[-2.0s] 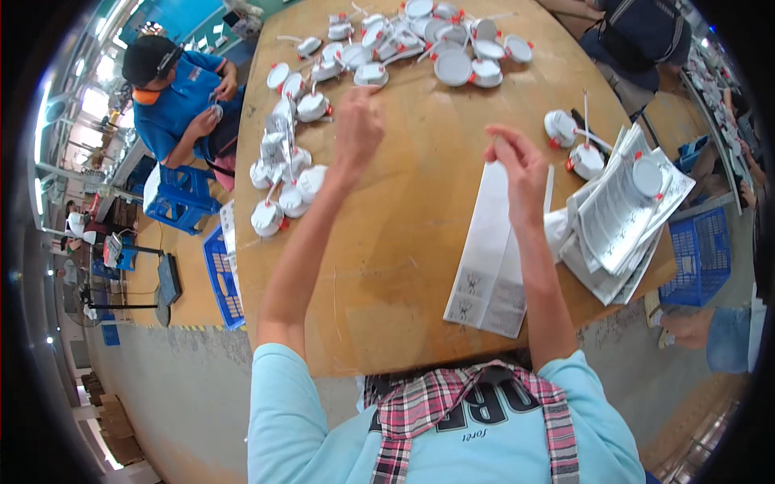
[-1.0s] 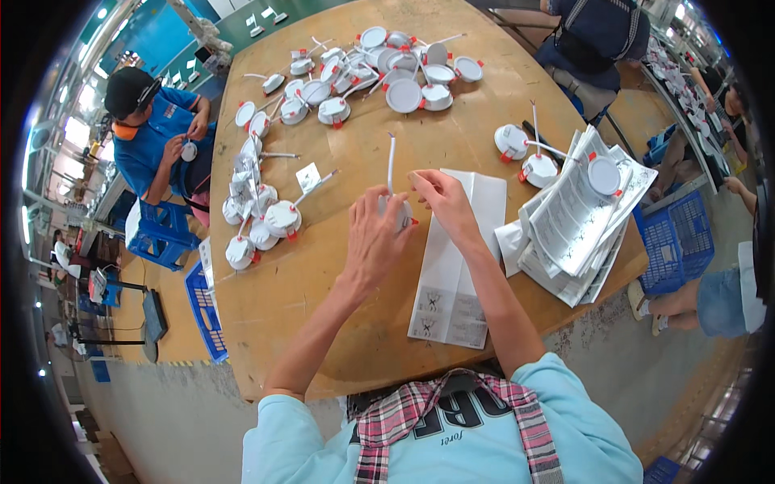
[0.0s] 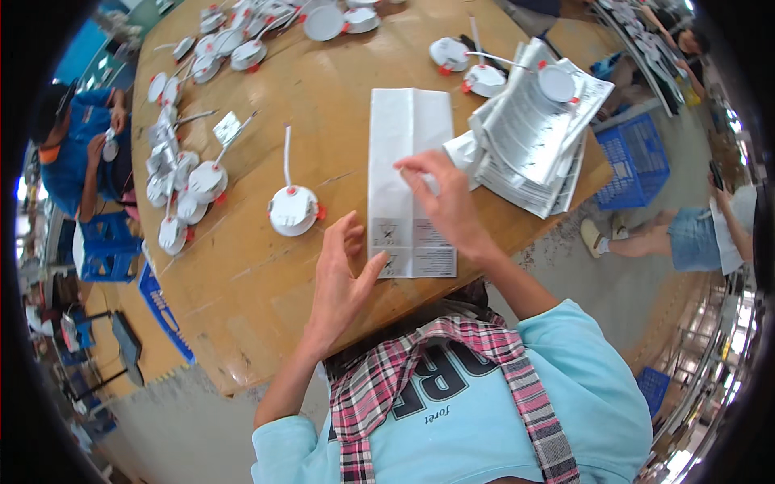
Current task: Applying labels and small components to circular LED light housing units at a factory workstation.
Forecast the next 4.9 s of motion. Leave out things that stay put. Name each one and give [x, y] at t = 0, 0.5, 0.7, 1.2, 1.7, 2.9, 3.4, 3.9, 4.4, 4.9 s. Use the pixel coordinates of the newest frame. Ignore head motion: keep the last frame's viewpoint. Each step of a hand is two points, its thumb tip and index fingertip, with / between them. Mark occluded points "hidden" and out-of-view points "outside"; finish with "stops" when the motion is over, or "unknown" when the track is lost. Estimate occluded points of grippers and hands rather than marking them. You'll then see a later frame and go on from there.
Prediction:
white label backing sheet: [411, 181] [401, 170] [386, 167] [379, 155] [391, 164] stops
silver printed label: [411, 232] [411, 232] [411, 232] [377, 206] [392, 219] stops
bunch of tagged white LED downlights: [182, 181] [182, 181] [182, 181] [182, 181] [182, 181] [187, 169] [218, 146] [236, 138] [230, 140] [234, 146]
left hand: [376, 248]/[351, 209] [365, 192]/[372, 197] [354, 186]/[364, 184] [349, 182]/[353, 175] [299, 203]/[286, 184] [186, 196]/[186, 197] [211, 159]/[207, 161] [174, 177]/[134, 163] [183, 118]/[183, 118] [230, 97]/[213, 81]
right hand: [408, 170]/[403, 165] [396, 182]/[395, 176] [384, 201]/[385, 192] [375, 199]/[378, 188] [367, 283]/[363, 300] [171, 148]/[176, 128] [194, 111]/[203, 109] [215, 99]/[225, 96] [204, 101]/[219, 101] [239, 50]/[218, 79]

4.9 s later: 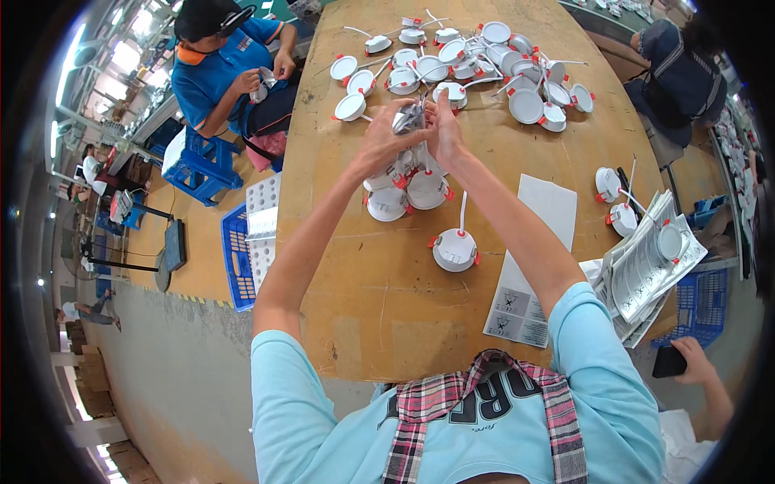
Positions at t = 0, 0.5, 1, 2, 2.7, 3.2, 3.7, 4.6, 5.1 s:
bunch of tagged white LED downlights: [407, 173] [404, 180] [401, 185] [317, 39] [325, 36] [335, 35] [337, 39] stops
left hand: [428, 132]/[409, 103] [414, 127]/[400, 114] [391, 125]/[386, 132] outside/[297, 7] [307, 6]/[303, 9] [320, 8]/[317, 11] [330, 11]/[324, 16] [328, 15]/[325, 18] [332, 14]/[307, 28]
right hand: [445, 89]/[411, 102] [421, 98]/[398, 111] [439, 103]/[436, 101] [513, 204]/[512, 195] [513, 207]/[511, 202] [516, 209]/[514, 203] [512, 211]/[509, 204] [516, 212]/[512, 205] [509, 215]/[506, 208]

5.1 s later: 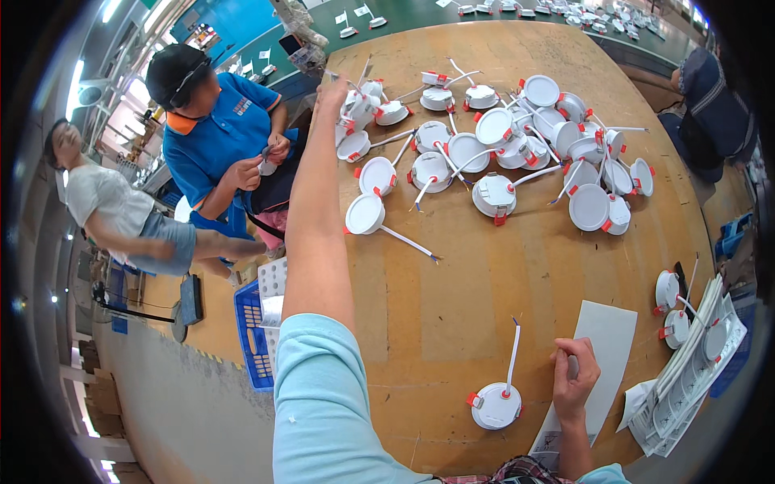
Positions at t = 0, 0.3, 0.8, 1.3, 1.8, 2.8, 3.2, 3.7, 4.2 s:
round white LED downlight with cable: [495, 407] [495, 407] [495, 407] [495, 407] [495, 407] [497, 405] [458, 453] stops
white label backing sheet: [587, 385] [587, 385] [587, 385] [587, 385] [587, 385] [561, 384] [549, 408] [554, 398] [549, 396]
bunch of tagged white LED downlights: [361, 104] [396, 75] [396, 75] [396, 75] [396, 75] [396, 75] [396, 75] hidden hidden
left hand: [348, 69]/[320, 87] [351, 58]/[352, 66] [404, 111]/[378, 103] [424, 85]/[413, 83] [423, 95]/[420, 97] [500, 387]/[490, 360] [498, 392]/[488, 366] [500, 434]/[493, 408] [519, 410]/[515, 408]
right hand: [563, 350]/[562, 346] [559, 354]/[557, 349] [575, 353]/[575, 346] [568, 358]/[569, 353] [567, 368]/[568, 363] [550, 412]/[553, 403] [575, 379]/[589, 356] [560, 429]/[560, 423] [544, 440]/[547, 436]

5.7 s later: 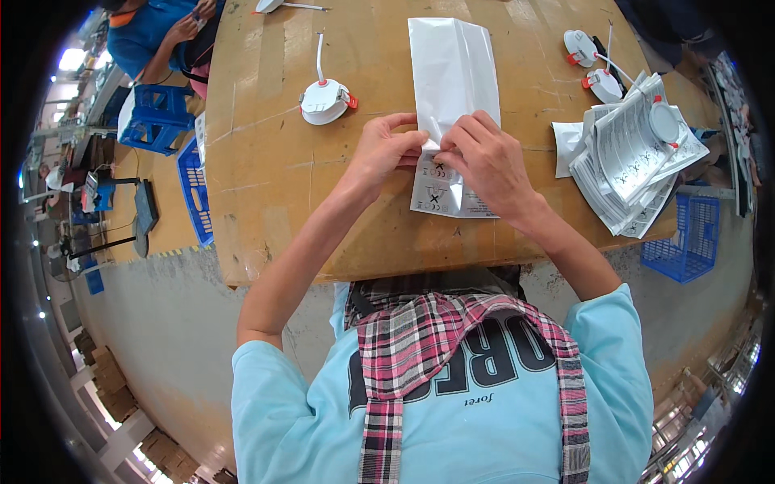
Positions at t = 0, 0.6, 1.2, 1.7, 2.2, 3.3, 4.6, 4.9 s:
round white LED downlight with cable: [325, 102] [325, 102] [325, 102] [312, 105] [349, 142] stops
white label backing sheet: [455, 117] [457, 124] [473, 142] stops
silver printed label: [451, 168] [582, 158] [455, 156] [409, 93] [354, 94] [347, 83] [344, 82] [340, 83]
left hand: [426, 133]/[426, 122] [415, 132]/[409, 104] [442, 151]/[443, 132] [340, 113]/[304, 88] [309, 134]/[279, 94] [327, 83]/[336, 86] [333, 84]/[339, 81] [334, 85]/[337, 80]
right hand: [444, 160]/[454, 151] [619, 147]/[618, 134] [455, 125]/[464, 116] [445, 97]/[447, 97] [379, 83]/[392, 88] [375, 75]/[378, 70] [377, 75]/[390, 56] [386, 69]/[399, 53]

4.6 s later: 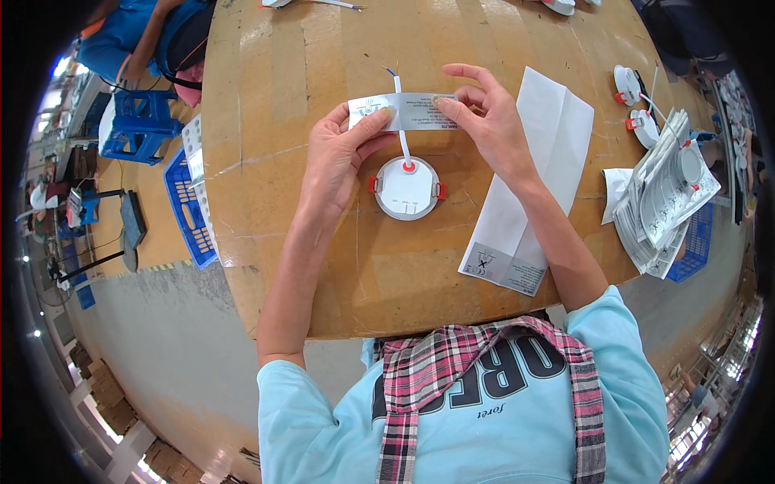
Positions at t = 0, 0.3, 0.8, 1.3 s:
silver printed label: [403, 113] [399, 113] [408, 118] [415, 123]
left hand: [381, 111]/[383, 104] [383, 112]/[381, 102] [399, 115]/[395, 103] [408, 117]/[406, 107]
right hand: [438, 104]/[447, 78] [449, 98]/[457, 76] [423, 112]/[420, 108] [433, 120]/[429, 116]

